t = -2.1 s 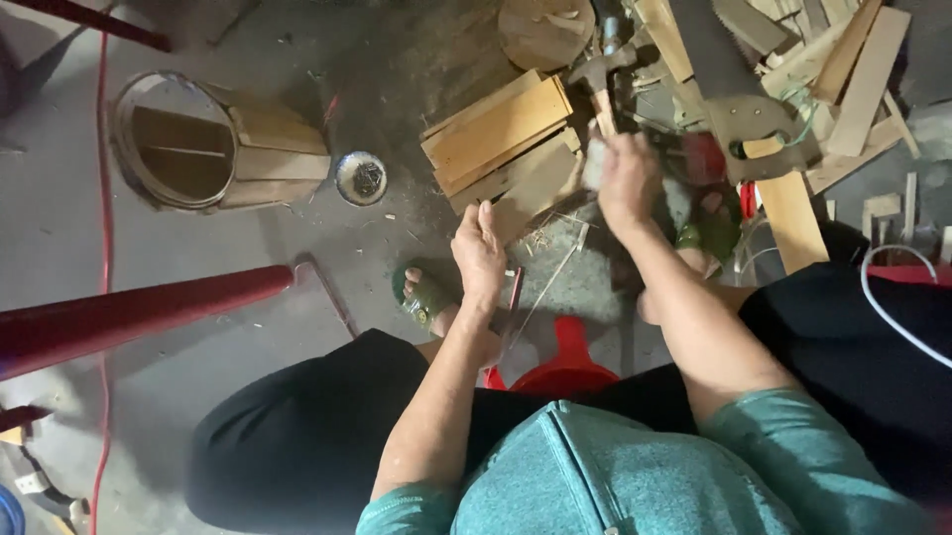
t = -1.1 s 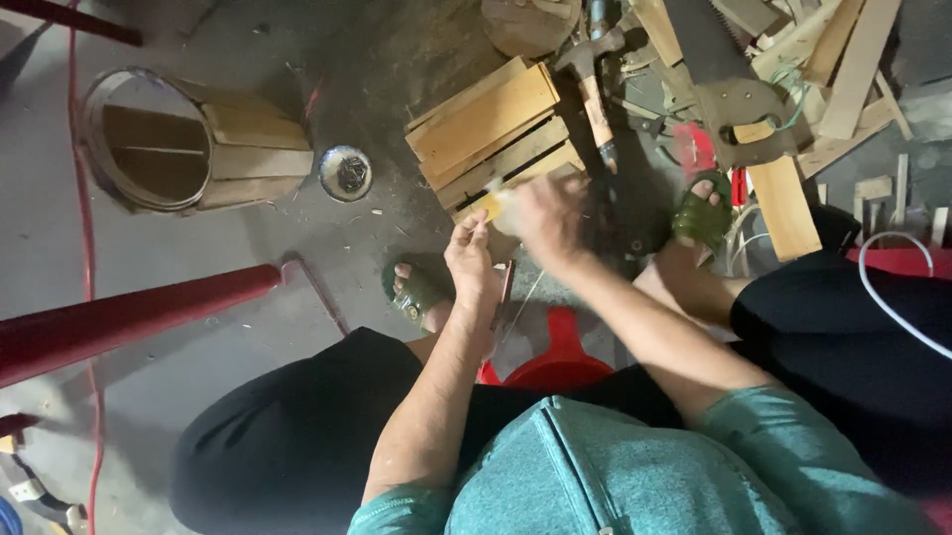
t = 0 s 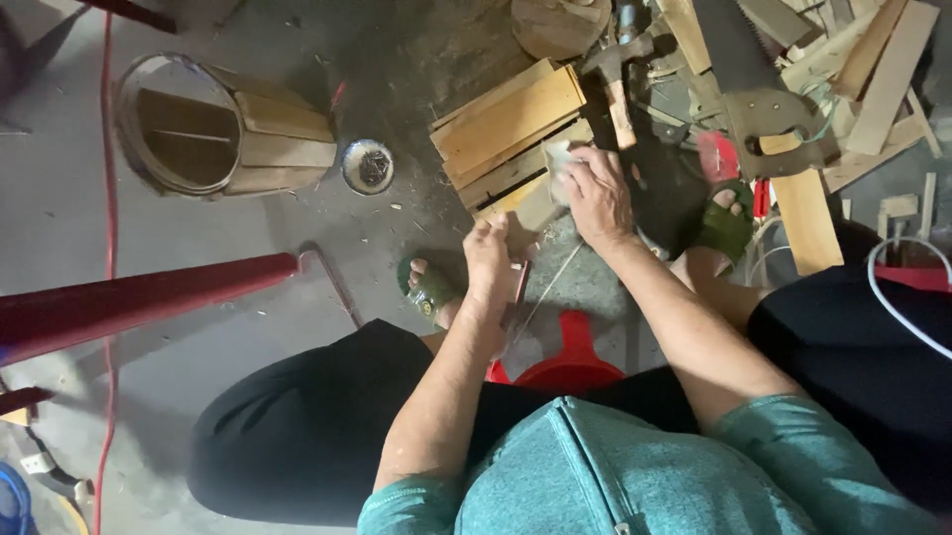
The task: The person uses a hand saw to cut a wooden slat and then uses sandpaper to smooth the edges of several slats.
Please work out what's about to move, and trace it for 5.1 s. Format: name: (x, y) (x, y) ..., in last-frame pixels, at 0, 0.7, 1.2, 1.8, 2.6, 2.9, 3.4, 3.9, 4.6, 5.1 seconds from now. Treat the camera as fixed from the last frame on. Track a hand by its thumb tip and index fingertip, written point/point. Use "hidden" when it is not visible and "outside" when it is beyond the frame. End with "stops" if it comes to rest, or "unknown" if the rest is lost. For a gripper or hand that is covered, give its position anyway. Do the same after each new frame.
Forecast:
short pale wooden slat: (538, 205) (534, 186) (529, 192) (542, 179) (525, 183) (534, 174) (530, 163) (524, 181) (530, 183) (544, 170)
piece of sandpaper: (559, 165) (514, 173) (552, 152) (505, 179) (549, 145) (512, 157) (576, 116) (555, 133) (571, 130) (584, 112)
left hand: (514, 212)/(519, 223) (484, 210)/(496, 209) (480, 204)/(493, 202) (481, 204)/(494, 201) (480, 207)/(493, 199) (485, 197)/(498, 189) (509, 198)/(496, 181) (501, 207)/(499, 199) (497, 207)/(502, 206) (508, 205)/(529, 188)
right hand: (562, 172)/(567, 171) (531, 194)/(534, 195) (571, 166)/(573, 168) (505, 211)/(512, 218) (548, 170)/(551, 180) (512, 193)/(524, 189) (586, 128)/(590, 145) (550, 164)/(555, 175) (555, 164)/(559, 170) (585, 141)/(586, 154)

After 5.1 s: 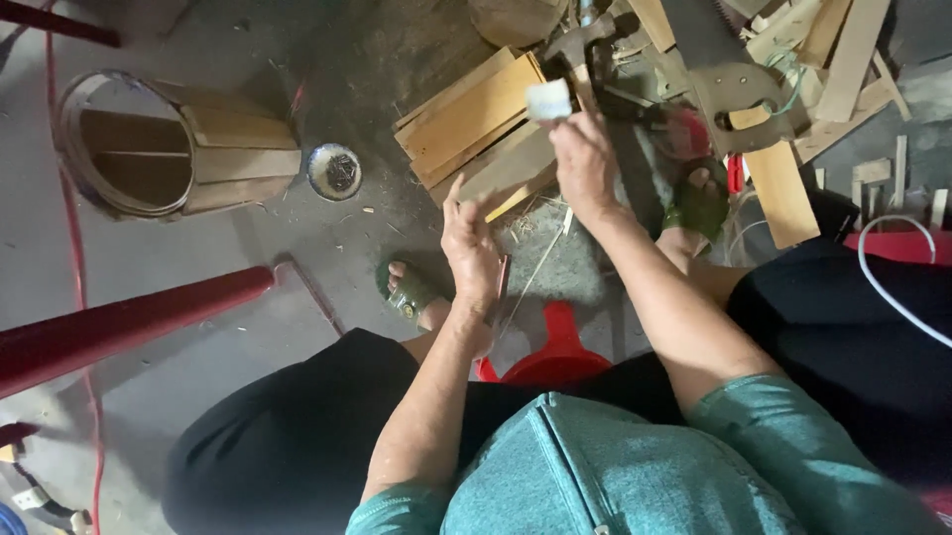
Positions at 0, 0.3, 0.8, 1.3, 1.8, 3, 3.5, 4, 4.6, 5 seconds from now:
short pale wooden slat: (510, 168) (493, 176) (485, 184) (497, 174) (496, 193) (509, 193) (521, 178) (510, 190) stops
piece of sandpaper: (549, 103) (535, 121) (494, 150) (455, 180) (474, 133) (512, 160) (493, 178) (502, 165) (539, 135) (539, 133)
left hand: (477, 207)/(497, 188) (449, 212)/(426, 193) (449, 209)/(453, 201) (447, 214)/(450, 209) (450, 180)/(442, 174) (486, 211)/(488, 203) (476, 210)/(479, 202) (485, 212)/(489, 216) (494, 228)/(488, 202) (476, 225)/(458, 196)
right hand: (552, 132)/(555, 146) (529, 159)/(534, 164) (497, 186)/(502, 195) (463, 215)/(468, 220) (499, 142)/(509, 165) (512, 180)/(519, 189) (499, 204)/(499, 209) (528, 170)/(529, 183) (546, 155)/(557, 168) (552, 145)/(562, 158)

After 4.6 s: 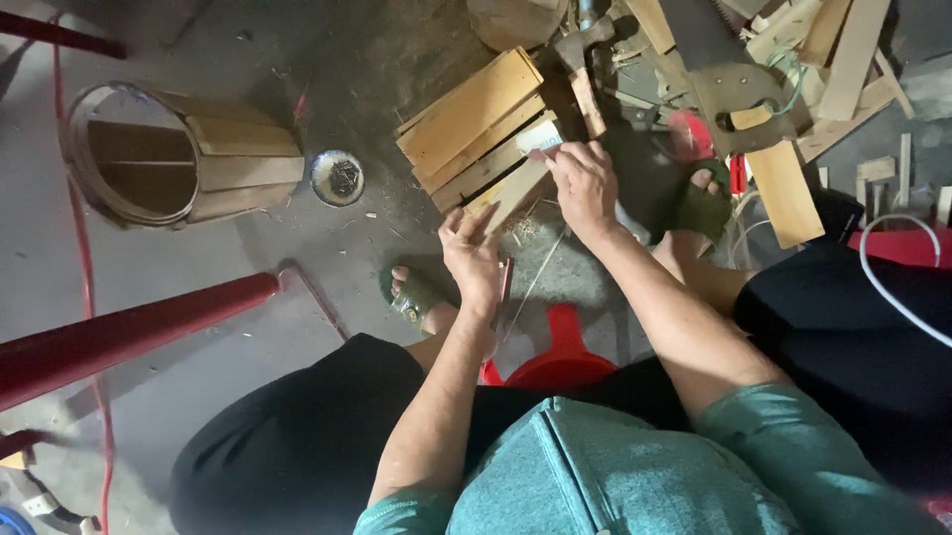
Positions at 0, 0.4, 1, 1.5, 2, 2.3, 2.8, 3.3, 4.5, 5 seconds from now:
short pale wooden slat: (510, 192) (515, 194) (520, 186) (502, 200) (503, 196) (498, 198) (506, 196) (525, 182) (504, 158) (494, 184)
piece of sandpaper: (538, 140) (539, 138) (476, 192) (490, 172) (526, 142) (498, 160) (533, 139) (492, 175) (460, 171) (500, 135)
left hand: (495, 232)/(488, 206) (477, 229)/(459, 201) (456, 221)/(433, 205) (466, 220)/(440, 202) (466, 223)/(439, 203) (463, 222)/(438, 205) (468, 220)/(444, 201) (469, 220)/(450, 203) (459, 205)/(458, 196) (464, 208)/(463, 199)
right hand: (545, 159)/(557, 171) (552, 149)/(561, 162) (481, 221)/(480, 222) (514, 187)/(518, 196) (540, 159)/(541, 159) (517, 176)/(522, 187) (545, 162)/(547, 168) (486, 210)/(489, 220) (481, 210)/(464, 204) (511, 163)/(491, 156)

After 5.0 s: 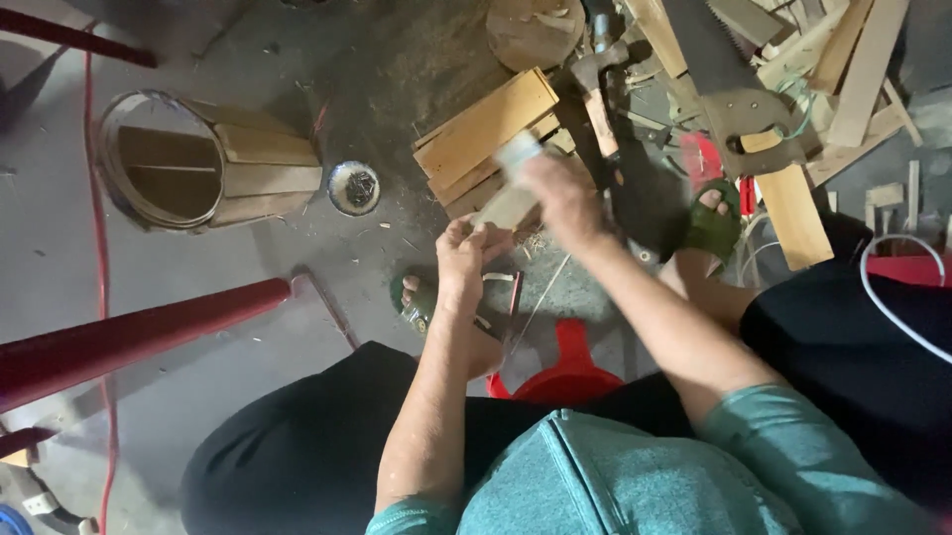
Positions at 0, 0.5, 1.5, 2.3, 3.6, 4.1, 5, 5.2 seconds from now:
short pale wooden slat: (512, 201) (533, 183) (514, 200) (508, 198) (486, 198) (505, 216) (535, 197) (519, 208)
piece of sandpaper: (519, 153) (583, 119) (528, 158) (532, 148) (529, 159) (539, 183) (478, 220) (567, 169)
left hand: (482, 223)/(480, 214) (486, 220)/(490, 205) (466, 232)/(460, 214) (467, 227)/(469, 212) (431, 243)/(435, 219) (477, 259)/(462, 235) (484, 240)/(483, 231) (485, 243)/(482, 233)
right hand: (529, 180)/(510, 173) (592, 143)/(580, 132) (528, 210)/(510, 200) (542, 189)/(518, 175) (539, 175)/(557, 164) (527, 210)/(539, 188) (483, 231)/(485, 226) (575, 170)/(578, 174)

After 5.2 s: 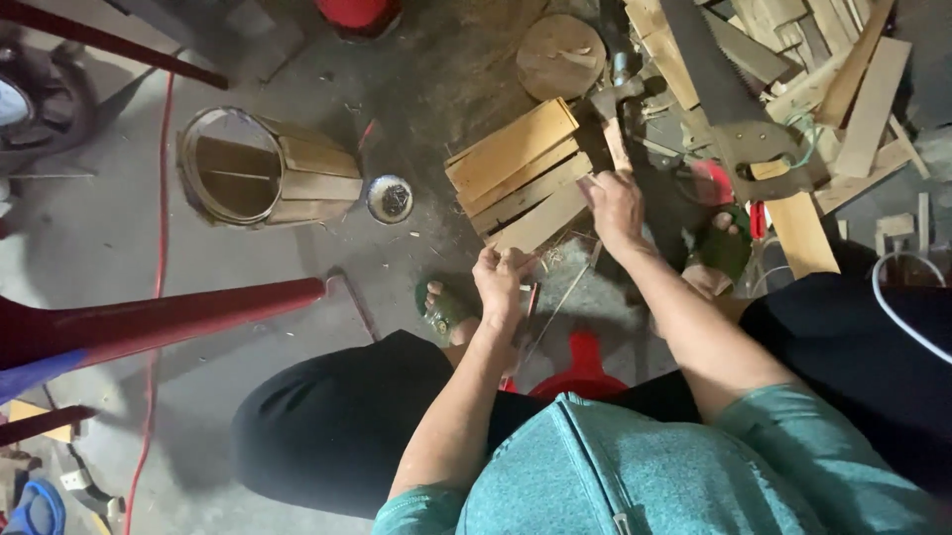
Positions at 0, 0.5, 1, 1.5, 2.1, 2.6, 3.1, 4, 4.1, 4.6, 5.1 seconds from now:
short pale wooden slat: (540, 220) (534, 222) (538, 207) (531, 212) (538, 208) (530, 205) (543, 216) (513, 229) (520, 220) (520, 222) (542, 216)
piece of sandpaper: (586, 186) (593, 174) (601, 161) (516, 206) (592, 163) (533, 167) (573, 173) (496, 223) (550, 198) (533, 205) (516, 212)
left hand: (507, 250)/(505, 242) (504, 245)/(503, 239) (497, 242)/(498, 234) (502, 245)/(501, 238) (502, 242)/(501, 235) (507, 231)/(507, 216) (514, 260)/(508, 215) (482, 244)/(432, 222) (476, 242)/(428, 222) (491, 243)/(442, 223) (488, 248)/(439, 222)
right hand: (593, 187)/(596, 190) (574, 205)/(576, 211) (599, 161)/(607, 171) (523, 218)/(520, 219) (594, 163)/(600, 171) (526, 180)/(539, 187) (582, 180)/(585, 186) (510, 215)/(516, 227) (554, 200)/(559, 210) (546, 197)/(551, 210) (493, 236)/(499, 247)

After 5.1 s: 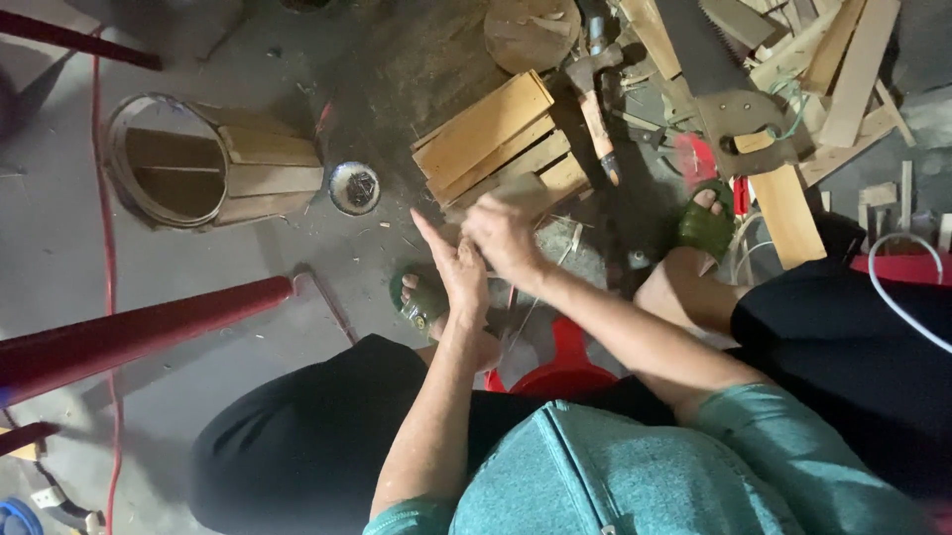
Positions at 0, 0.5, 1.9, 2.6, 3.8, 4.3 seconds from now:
short pale wooden slat: (516, 201) (498, 210) (359, 186) stops
piece of sandpaper: (488, 197) (469, 207) (640, 127) stops
claw hammer: (591, 110) (591, 110) (591, 110) (596, 108) (665, 74) (664, 74)
left hand: (459, 239)/(405, 213) (454, 237)/(408, 217) (386, 250)/(382, 253) (515, 156)/(479, 108) (500, 161)/(478, 125) (442, 130)/(430, 128)
right hand: (464, 224)/(472, 236) (473, 206)/(481, 220) (613, 135)/(641, 128) (601, 169)/(616, 147) (648, 142)/(669, 128) (642, 152)/(671, 128)

